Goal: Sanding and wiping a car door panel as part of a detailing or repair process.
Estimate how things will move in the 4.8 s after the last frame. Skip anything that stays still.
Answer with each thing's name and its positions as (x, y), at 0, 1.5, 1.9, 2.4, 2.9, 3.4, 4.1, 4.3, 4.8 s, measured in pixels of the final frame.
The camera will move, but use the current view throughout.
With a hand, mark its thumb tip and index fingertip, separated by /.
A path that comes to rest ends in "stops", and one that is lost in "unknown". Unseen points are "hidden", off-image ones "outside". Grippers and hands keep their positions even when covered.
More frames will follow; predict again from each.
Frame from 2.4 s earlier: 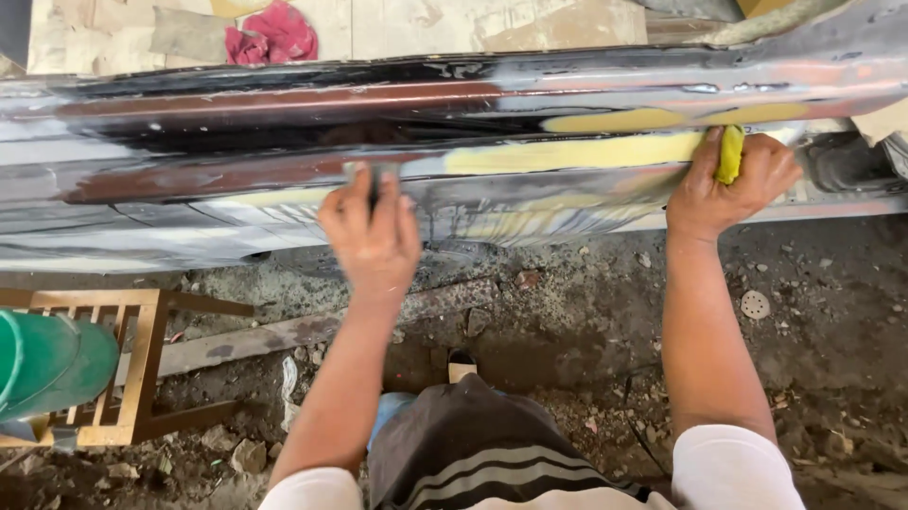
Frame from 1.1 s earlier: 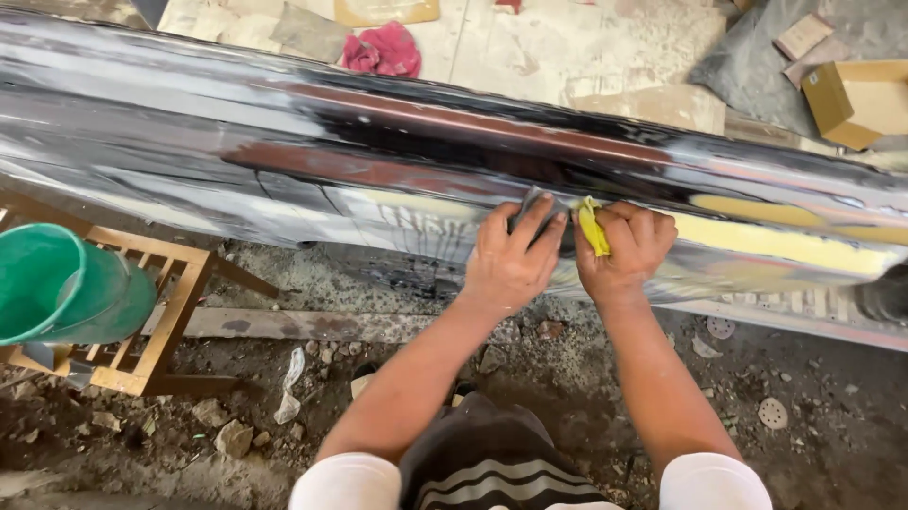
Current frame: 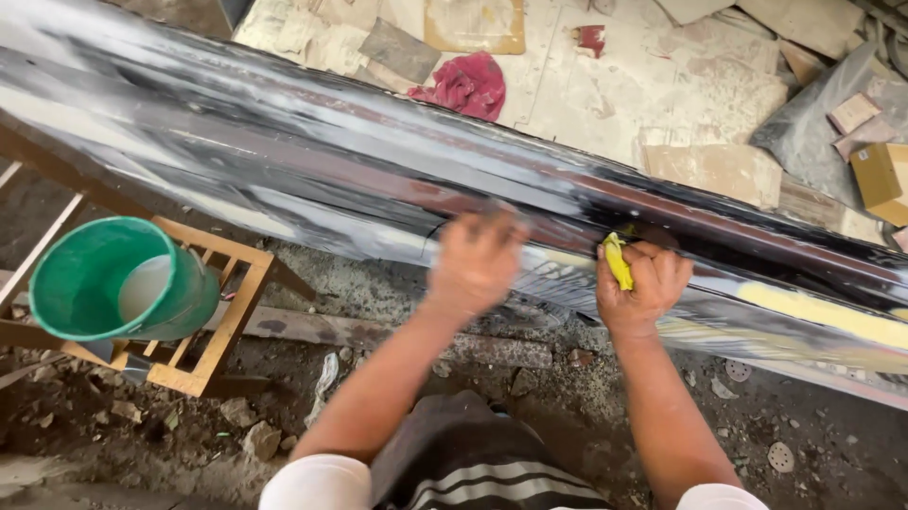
small dark gray sanding block: (495, 217) (348, 210) (421, 202) (710, 306) (633, 307) (490, 286) (112, 328) (44, 338) (69, 327)
yellow and gray cloth: (617, 262) (391, 198) (685, 286) (852, 337) (849, 350) (628, 304) (189, 294) (116, 293) (143, 259)
left hand: (511, 245)/(514, 226) (363, 223)/(351, 198) (437, 214)/(427, 195) (721, 331)/(724, 308) (625, 324)/(628, 293) (474, 298)/(477, 265) (95, 339)/(93, 314) (28, 349)/(22, 327) (57, 329)/(59, 322)
right hand: (604, 247)/(619, 254) (404, 212)/(396, 187) (686, 274)/(699, 277) (840, 321)/(862, 327) (856, 337)/(865, 323) (642, 287)/(625, 265) (171, 313)/(162, 275) (107, 311)/(89, 282) (130, 269)/(130, 254)

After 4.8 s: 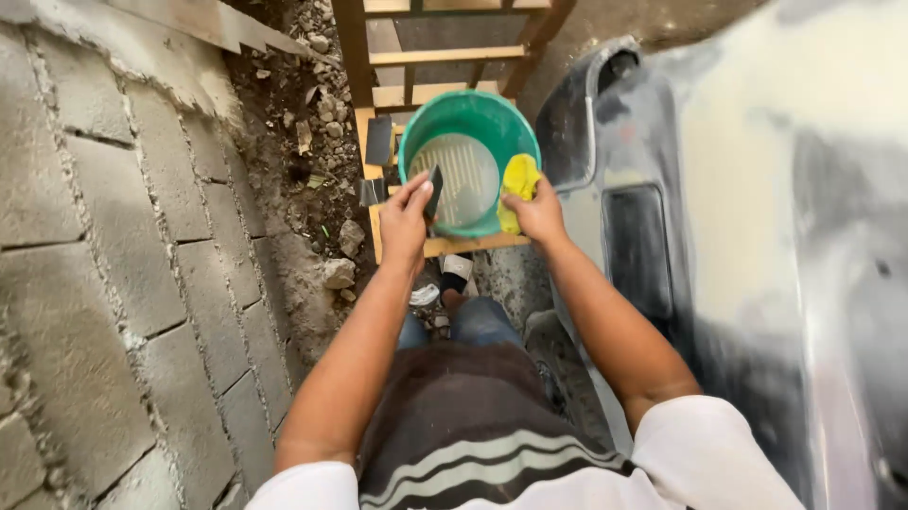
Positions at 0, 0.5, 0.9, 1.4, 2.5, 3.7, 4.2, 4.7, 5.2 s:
small dark gray sanding block: (433, 191) (447, 153) hidden hidden hidden (489, 152) (466, 164) (598, 325) outside
yellow and gray cloth: (518, 190) (472, 151) (472, 182) (471, 212) (494, 166) (499, 161) (490, 165) (620, 299) outside
left hand: (428, 187)/(430, 174) (456, 151)/(452, 154) (471, 170)/(458, 170) (463, 179)/(455, 184) (467, 186)/(463, 194) (486, 157)/(487, 153) (480, 157)/(477, 151) (593, 288)/(597, 283) outside
right hand: (504, 189)/(515, 169) (469, 171)/(478, 149) (483, 183)/(487, 184) (474, 202)/(477, 206) (502, 172)/(503, 171) (504, 138)/(508, 144) (508, 145)/(498, 142) (616, 292)/(622, 288) outside

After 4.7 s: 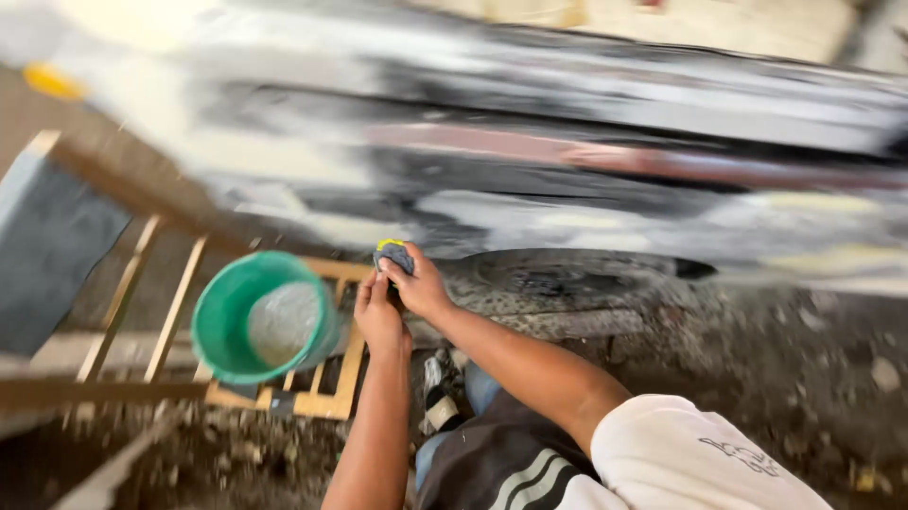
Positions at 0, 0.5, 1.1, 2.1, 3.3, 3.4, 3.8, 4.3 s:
small dark gray sanding block: (402, 285) (644, 174) (691, 157) (708, 91) (815, 121) hidden hidden hidden
yellow and gray cloth: (393, 256) (795, 52) outside (899, 106) outside outside (876, 116) (861, 112)
left hand: (381, 276)/(382, 269) (649, 195)/(633, 169) (702, 170)/(682, 151) (728, 113)/(734, 74) (778, 160)/(799, 134) (706, 161)/(742, 131) (770, 166)/(819, 136) (762, 159)/(814, 125)
right hand: (382, 261)/(386, 251) (710, 112)/(762, 78) (890, 156)/outside (820, 156)/(869, 125) (892, 120)/outside (858, 131)/outside (807, 147)/(866, 123) (793, 152)/(853, 119)

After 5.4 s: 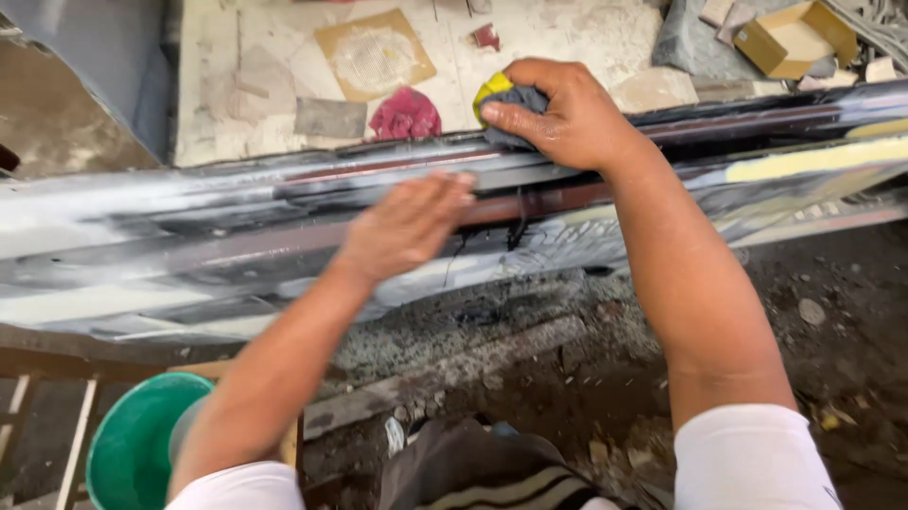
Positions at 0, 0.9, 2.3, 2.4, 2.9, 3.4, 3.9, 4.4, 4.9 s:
yellow and gray cloth: (509, 106) (542, 73) (539, 74) (543, 77) (541, 73) (539, 75) (542, 72) (548, 68) (551, 66)
left hand: (445, 221)/(463, 195) (456, 203)/(485, 175) (507, 200)/(530, 171) (550, 196)/(574, 167) (533, 199)/(551, 166) (390, 212)/(422, 190) (423, 224)/(443, 199) (403, 213)/(434, 192) (500, 200)/(535, 176)
right hand: (487, 116)/(495, 101) (518, 76)/(539, 63) (517, 77)/(536, 56) (522, 80)/(540, 61) (521, 76)/(539, 59) (516, 78)/(534, 60) (521, 75)/(536, 59) (533, 71)/(547, 56) (533, 68)/(545, 55)

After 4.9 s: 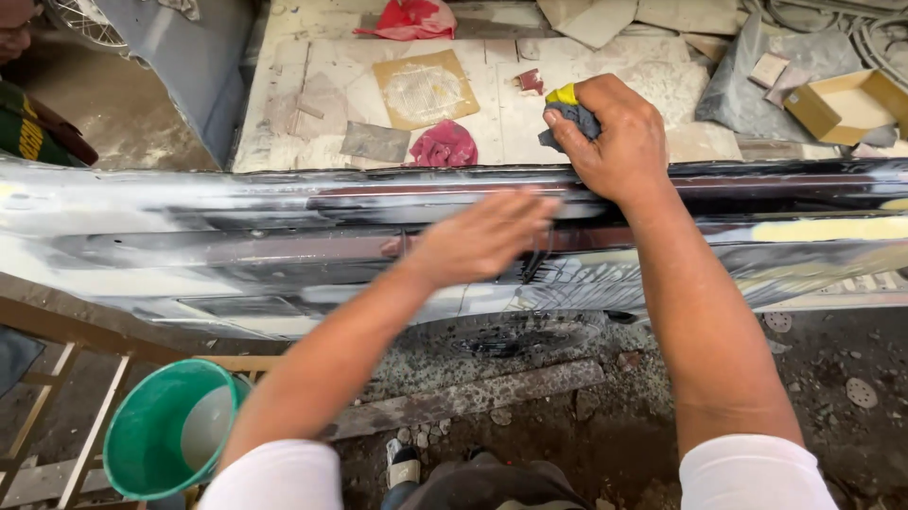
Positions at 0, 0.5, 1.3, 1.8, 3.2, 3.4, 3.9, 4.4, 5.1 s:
left hand: (514, 234)/(548, 214) (571, 248)/(593, 220) (508, 231)/(538, 215) (572, 246)/(593, 220) (452, 237)/(486, 217) (424, 239)/(450, 217) (419, 242)/(438, 224) (477, 225)/(500, 213) (372, 236)/(394, 219)
right hand: (552, 116)/(564, 104) (548, 120)/(568, 107) (551, 118)/(566, 103) (550, 120)/(571, 106) (551, 114)/(570, 105) (551, 113)/(572, 104) (546, 117)/(565, 102) (560, 120)/(576, 107) (567, 112)/(588, 109)

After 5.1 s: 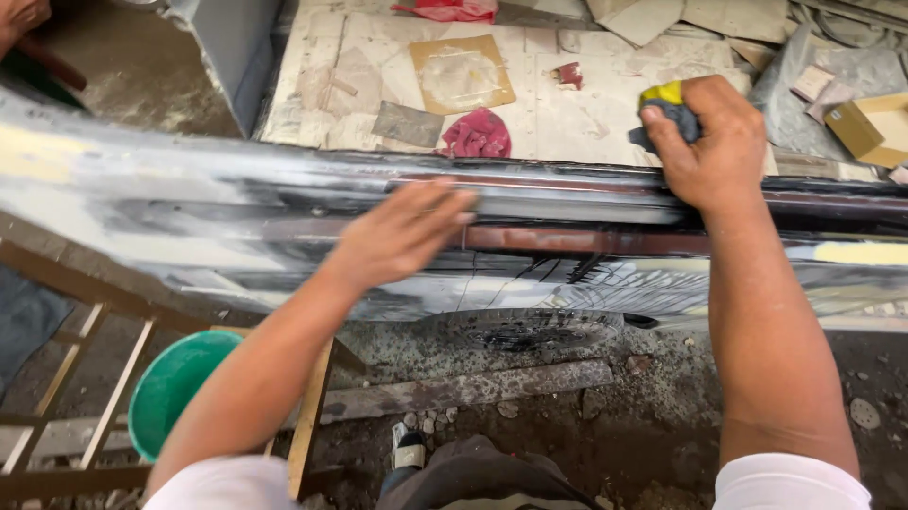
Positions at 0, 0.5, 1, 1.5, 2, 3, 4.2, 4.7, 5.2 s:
small dark gray sanding block: hidden hidden hidden hidden (508, 211) (543, 202) (609, 205) (632, 209) hidden
yellow and gray cloth: (664, 113) (665, 117) (665, 120) (658, 118) (658, 116) (673, 115) (669, 113) (668, 115) (744, 150)
left hand: (434, 224)/(465, 209) (605, 245)/(622, 219) (631, 241)/(662, 214) (596, 242)/(624, 215) (491, 231)/(519, 215) (515, 230)/(553, 206) (576, 237)/(601, 207) (613, 239)/(628, 211) (626, 235)/(638, 210)
right hand: (655, 115)/(677, 114) (652, 117)/(669, 110) (647, 118)/(665, 107) (642, 115)/(665, 106) (644, 120)/(659, 109) (661, 116)/(674, 105) (655, 112)/(675, 106) (654, 111)/(667, 107) (728, 146)/(743, 139)

